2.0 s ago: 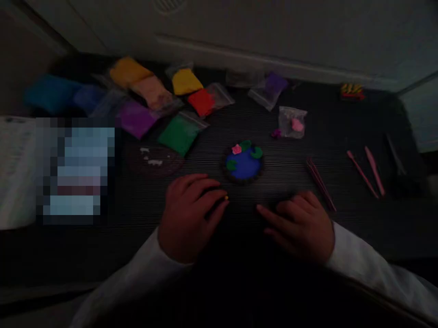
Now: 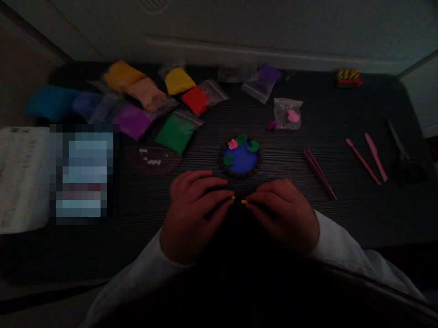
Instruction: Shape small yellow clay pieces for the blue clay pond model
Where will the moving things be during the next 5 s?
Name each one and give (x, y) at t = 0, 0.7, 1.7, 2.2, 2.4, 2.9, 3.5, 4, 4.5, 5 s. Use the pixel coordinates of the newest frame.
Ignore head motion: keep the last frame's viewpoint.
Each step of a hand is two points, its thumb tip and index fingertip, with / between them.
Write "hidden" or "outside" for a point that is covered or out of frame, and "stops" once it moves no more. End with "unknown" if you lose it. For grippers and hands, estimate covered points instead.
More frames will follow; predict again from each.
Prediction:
elongated yellow clay piece: (244, 201) (239, 203) (243, 199) (279, 183) hidden hidden hidden hidden hidden hidden
left hand: (227, 204)/(232, 195) (228, 208)/(235, 199) (225, 203)/(229, 192) (257, 189)/(282, 174) unknown

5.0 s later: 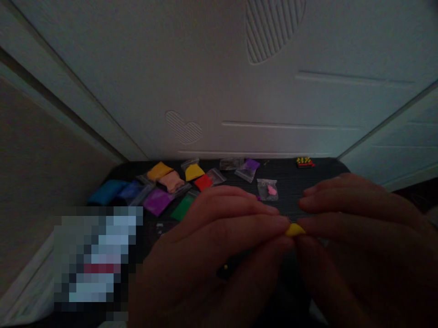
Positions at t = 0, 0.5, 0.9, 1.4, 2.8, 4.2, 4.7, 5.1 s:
elongated yellow clay piece: (295, 230) (288, 236) (290, 235) (289, 239) (293, 242) (294, 244) (293, 245) (289, 238)
left hand: (288, 249)/(289, 230) (278, 239)/(287, 233) (275, 239)/(282, 221) (272, 240)/(283, 230) (274, 243)/(293, 227) (279, 252)/(292, 234) (277, 247)/(290, 232) (282, 244)/(280, 216)

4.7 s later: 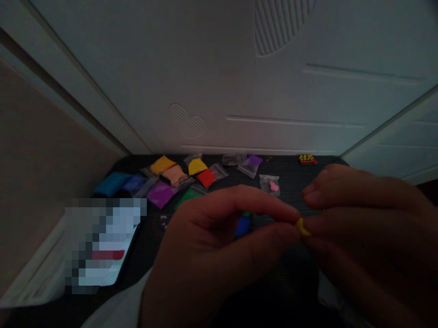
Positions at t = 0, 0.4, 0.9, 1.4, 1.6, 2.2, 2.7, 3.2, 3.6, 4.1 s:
elongated yellow clay piece: (302, 229) (298, 223) (292, 220) (286, 222) (284, 220) (285, 220) (303, 256) (255, 277) (266, 297) (265, 306)
small yellow clay ball: hidden hidden hidden hidden hidden hidden (231, 263) (239, 277) (248, 290) (260, 301)
left hand: (285, 232)/(300, 217) (290, 229)/(289, 201) (290, 229)/(284, 186) (285, 228)/(275, 172) (282, 224)/(273, 172) (282, 222)/(271, 169) (225, 271)/(231, 258) (232, 265)/(236, 258) (242, 300)/(249, 287) (257, 302)/(259, 291)

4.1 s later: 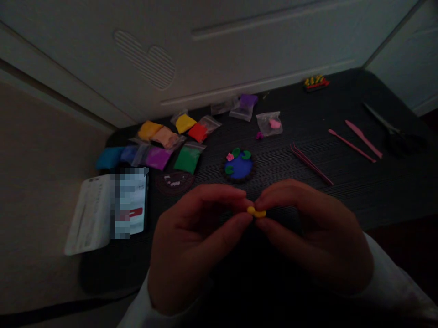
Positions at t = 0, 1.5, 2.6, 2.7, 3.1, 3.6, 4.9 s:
elongated yellow clay piece: (259, 214) (261, 221) (263, 234) (263, 235) (264, 236) (259, 232) (271, 232)
small yellow clay ball: (251, 210) (254, 216) (256, 225) (255, 227) (257, 227) (255, 222) (267, 231)
left hand: (250, 213)/(247, 199) (248, 225)/(246, 201) (249, 238)/(251, 218) (248, 238)/(249, 217) (248, 236)/(247, 209) (251, 234)/(240, 196) (263, 253)/(246, 199)
right hand: (264, 228)/(256, 212) (262, 235)/(256, 221) (271, 249)/(263, 233) (271, 251)/(264, 235) (271, 250)/(264, 237) (268, 242)/(260, 234) (279, 244)/(263, 234)

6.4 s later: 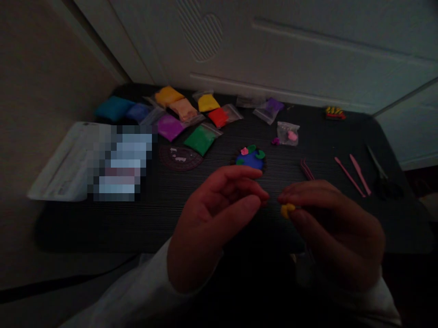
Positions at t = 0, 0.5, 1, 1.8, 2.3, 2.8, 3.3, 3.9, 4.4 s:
elongated yellow clay piece: (289, 209) (253, 168) (248, 169) (270, 205) hidden hidden hidden hidden hidden
small yellow clay ball: (285, 211) hidden hidden (267, 208) hidden hidden hidden hidden hidden
left hand: (258, 200)/(260, 175) (209, 183)/(211, 176) (208, 184)/(210, 178) (252, 209)/(253, 196) unknown
right hand: (291, 219)/(287, 205) (257, 170)/(251, 167) (252, 172)/(247, 168) (271, 208)/(264, 200) unknown

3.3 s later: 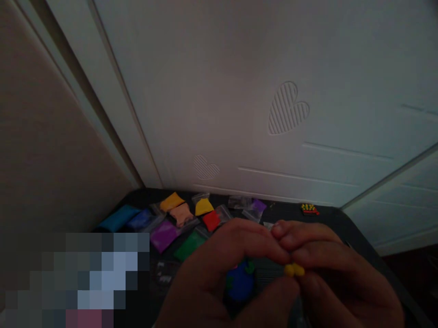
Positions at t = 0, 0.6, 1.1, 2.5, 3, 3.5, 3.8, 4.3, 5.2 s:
elongated yellow clay piece: (298, 270) (317, 291) (309, 286) (295, 270) (296, 274) (299, 277) (296, 275) (304, 278) (307, 280)
small yellow clay ball: (289, 270) (307, 291) (300, 285) (286, 266) (287, 268) (290, 270) (286, 269) (294, 273) (297, 276)
left hand: (283, 280)/(302, 271) (306, 295)/(321, 283) (302, 301)/(314, 279) (291, 281)/(279, 236) (284, 284)/(282, 248) (287, 281)/(280, 240) (291, 273)/(278, 238) (289, 283)/(283, 252) (284, 289)/(287, 260)
right hand: (294, 274)/(294, 262) (320, 299)/(324, 289) (314, 295)/(311, 279) (303, 286)/(299, 272) (300, 296)/(305, 262) (299, 289)/(301, 270) (306, 301)/(306, 274) (302, 291)/(301, 272) (306, 295)/(302, 272)

